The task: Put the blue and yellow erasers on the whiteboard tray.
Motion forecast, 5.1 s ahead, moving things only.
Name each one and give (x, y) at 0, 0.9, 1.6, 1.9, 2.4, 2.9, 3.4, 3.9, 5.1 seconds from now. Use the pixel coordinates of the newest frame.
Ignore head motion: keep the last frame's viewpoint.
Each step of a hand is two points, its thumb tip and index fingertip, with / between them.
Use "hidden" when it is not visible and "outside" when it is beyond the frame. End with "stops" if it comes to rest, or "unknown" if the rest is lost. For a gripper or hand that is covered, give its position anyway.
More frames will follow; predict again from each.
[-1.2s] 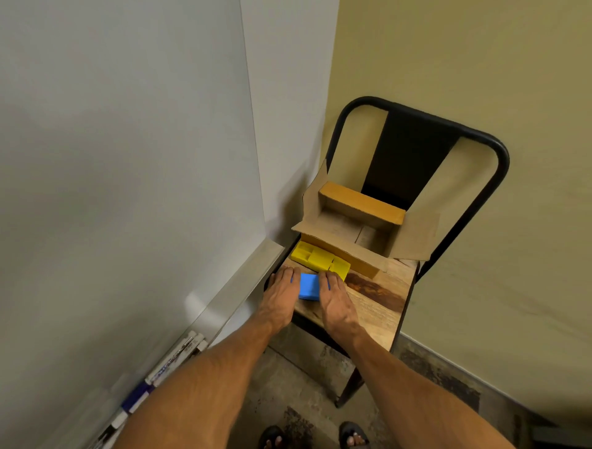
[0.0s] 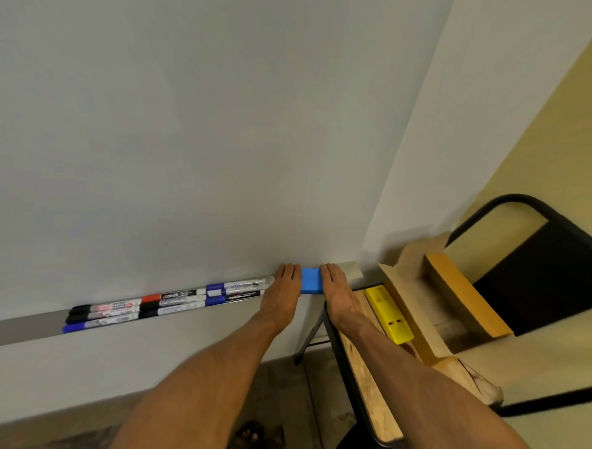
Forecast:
blue eraser: (311, 280) (297, 275) stops
yellow eraser: (388, 314) (388, 314) (388, 314) (388, 314) (388, 314) (388, 314) (390, 314) (386, 319) (372, 322)
left hand: (299, 292)/(300, 264) (285, 290)/(286, 257) (287, 293)/(282, 264) (290, 292)/(286, 263) (348, 293)/(353, 265) (375, 316)/(390, 287) (369, 318)/(388, 292) (373, 315)/(388, 297) (353, 323)/(372, 290)
right hand: (315, 281)/(317, 267) (294, 277)/(301, 256) (310, 295)/(308, 263) (311, 293)/(310, 262) (344, 299)/(363, 276) (373, 319)/(402, 303) (366, 333)/(401, 316) (371, 330)/(398, 315) (373, 347)/(394, 308)

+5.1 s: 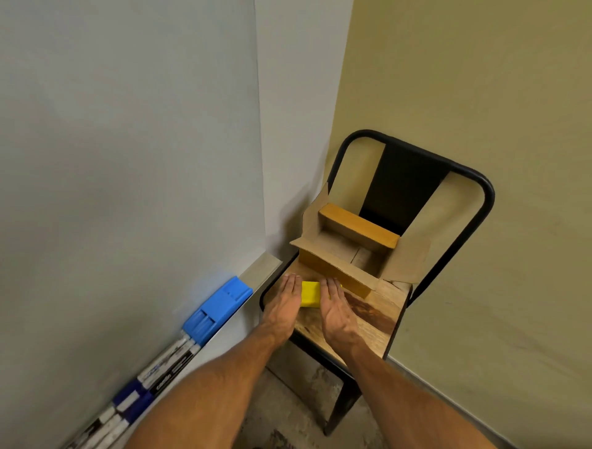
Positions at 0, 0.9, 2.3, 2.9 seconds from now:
yellow eraser: (310, 293) (178, 385) outside outside
left hand: (299, 308)/(298, 269) outside/(121, 394) outside outside
right hand: (326, 316)/(323, 273) (213, 398)/(177, 357) outside outside

